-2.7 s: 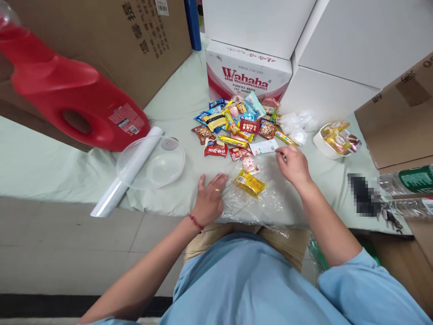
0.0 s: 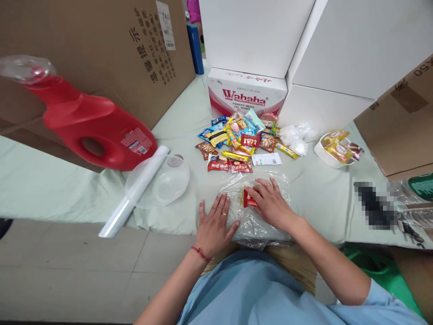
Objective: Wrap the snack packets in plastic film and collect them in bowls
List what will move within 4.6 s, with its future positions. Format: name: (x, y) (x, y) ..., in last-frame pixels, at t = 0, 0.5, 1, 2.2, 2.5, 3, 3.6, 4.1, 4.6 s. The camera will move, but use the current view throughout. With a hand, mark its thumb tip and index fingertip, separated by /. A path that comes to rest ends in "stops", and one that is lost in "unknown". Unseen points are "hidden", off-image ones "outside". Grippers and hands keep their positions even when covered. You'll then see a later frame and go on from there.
clear plastic film sheet: (257, 211) (257, 211) (260, 201) (256, 193) (257, 193) (264, 190) (258, 192) (247, 192) (253, 191)
yellow snack packet: (246, 193) (246, 193) (246, 193) (246, 193) (246, 193) (246, 193) (246, 193) (253, 188) (257, 189)
left hand: (236, 221)/(233, 198) (217, 221)/(229, 203) (216, 219)/(222, 221) (226, 188)/(224, 196) (223, 185)/(222, 193) (244, 208)/(253, 198) stops
right hand: (252, 204)/(242, 190) (273, 242)/(269, 214) (286, 229)/(278, 228) (280, 199)/(272, 187) (245, 211)/(239, 194) (247, 207)/(245, 186) (255, 175)/(257, 172) (253, 204)/(244, 194) (254, 207)/(243, 193)

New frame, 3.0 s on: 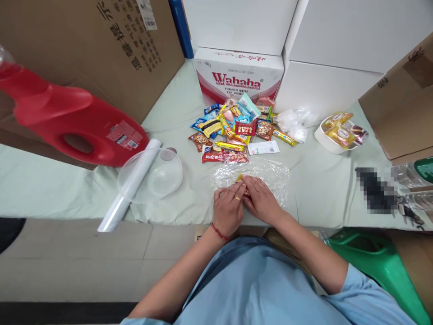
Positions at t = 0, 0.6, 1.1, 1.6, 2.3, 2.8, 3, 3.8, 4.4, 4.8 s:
clear plastic film sheet: (257, 181) (252, 182) (241, 183) (247, 181) (252, 186) (250, 186) (252, 185) (249, 186) (252, 189) (259, 190)
yellow snack packet: (241, 180) (241, 180) (248, 179) (251, 179) (252, 180) (251, 181) (251, 180) (251, 181) (249, 182) (254, 182)
left hand: (240, 199)/(249, 189) (242, 196)/(249, 187) (240, 197)/(248, 189) (240, 197)/(250, 187) (236, 166)/(235, 170) (225, 170)/(219, 169) (227, 176)/(225, 175) (236, 185)/(225, 163) (231, 180)/(237, 179) (253, 199)/(258, 190)
right hand: (243, 197)/(240, 177) (252, 164)/(254, 161) (250, 194)/(240, 185) (251, 197)/(239, 184) (246, 199)/(235, 190) (246, 200)/(234, 191) (246, 200)/(234, 192) (248, 197)/(239, 183) (247, 200)/(236, 189) (252, 216)/(242, 205)

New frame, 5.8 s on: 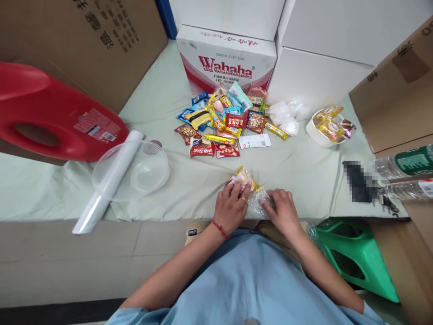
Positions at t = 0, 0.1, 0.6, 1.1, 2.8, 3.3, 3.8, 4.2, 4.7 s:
clear plastic film sheet: (252, 192) (252, 193) (234, 181) (232, 178) (341, 123) hidden hidden hidden hidden
yellow snack packet: (246, 178) (247, 178) (235, 173) (231, 171) (342, 119) (345, 114) stops
red snack packet with pale back: (242, 183) (242, 183) (232, 182) (232, 182) (339, 127) hidden hidden hidden hidden
second clear plastic film sheet: hidden hidden hidden hidden (288, 126) (290, 125) (293, 133) (261, 157) (248, 149)
crumpled white wad of film: hidden hidden hidden hidden (289, 126) (292, 125) (298, 131) (265, 156) hidden
left hand: (244, 199)/(251, 184) (244, 199)/(251, 184) (240, 210)/(247, 196) (235, 186)/(231, 179) (204, 193)/(207, 188) (196, 195)/(199, 186) (212, 185)/(215, 184) (251, 159)/(257, 155) (241, 148)/(239, 152)
right hand: (265, 199)/(266, 195) (266, 202)/(267, 201) (241, 172)/(241, 175) (241, 179)/(236, 176) (349, 117)/(352, 116) (298, 129)/(291, 124) (300, 136)/(304, 135) (265, 157)/(268, 158) unknown

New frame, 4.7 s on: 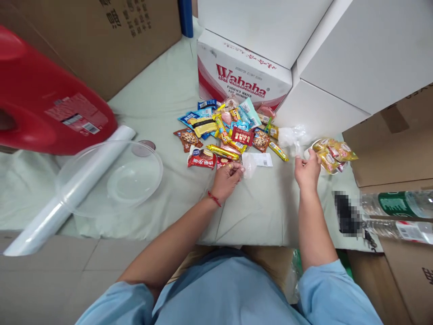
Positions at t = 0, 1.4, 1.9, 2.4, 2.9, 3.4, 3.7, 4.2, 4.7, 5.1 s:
second clear plastic film sheet: (249, 165) (246, 176) (256, 173) (248, 175) (251, 179) (251, 177) (253, 180) (249, 186) (253, 174) (254, 174)
left hand: (247, 168)/(243, 171) (252, 174)/(247, 178) (247, 169)/(239, 177) (257, 176)/(249, 173) (254, 179)/(252, 182) (255, 178)/(251, 180) (255, 176)/(249, 178) (250, 172)/(245, 175) (245, 164)/(240, 169) (245, 165)/(236, 167)

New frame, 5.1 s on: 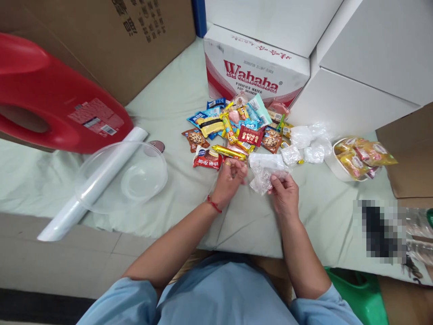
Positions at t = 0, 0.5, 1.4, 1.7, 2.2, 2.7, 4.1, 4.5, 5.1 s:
second clear plastic film sheet: (262, 177) (258, 179) (254, 179) (255, 180) (282, 200) (260, 213) (243, 214) (246, 222) (255, 220)
left hand: (248, 168)/(240, 170) (247, 168)/(243, 170) (247, 164)/(241, 172) (248, 170)/(248, 167) (247, 165)/(243, 167) (268, 232)/(254, 204) (225, 201)/(215, 190) (214, 190)/(210, 205) (230, 206)/(237, 190)
right hand: (272, 176)/(272, 178) (273, 177)/(273, 174) (269, 180)/(272, 173) (266, 184)/(265, 183) (311, 230)/(310, 227) (260, 242)/(246, 230) (270, 202)/(274, 183) (285, 194)/(285, 199) (284, 195)/(284, 200)

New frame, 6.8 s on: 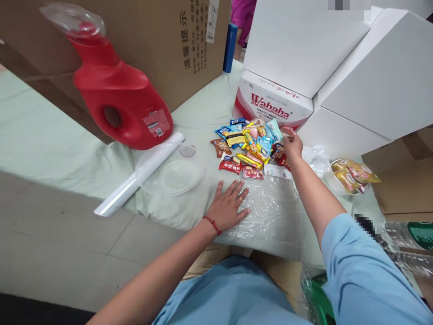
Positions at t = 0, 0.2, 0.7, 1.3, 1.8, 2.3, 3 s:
mint green snack packet: (274, 131) (276, 129) (280, 190) (269, 211) (264, 212) (264, 212) (274, 214)
dark red snack packet: (279, 155) (279, 155) (279, 155) (279, 155) (283, 157) (265, 210) (281, 213)
right hand: (282, 138)/(282, 139) (284, 132)/(282, 135) (285, 184)/(285, 186) (266, 210)/(262, 196) (289, 162)/(292, 154) (272, 218)/(263, 200) (275, 225)/(270, 202)

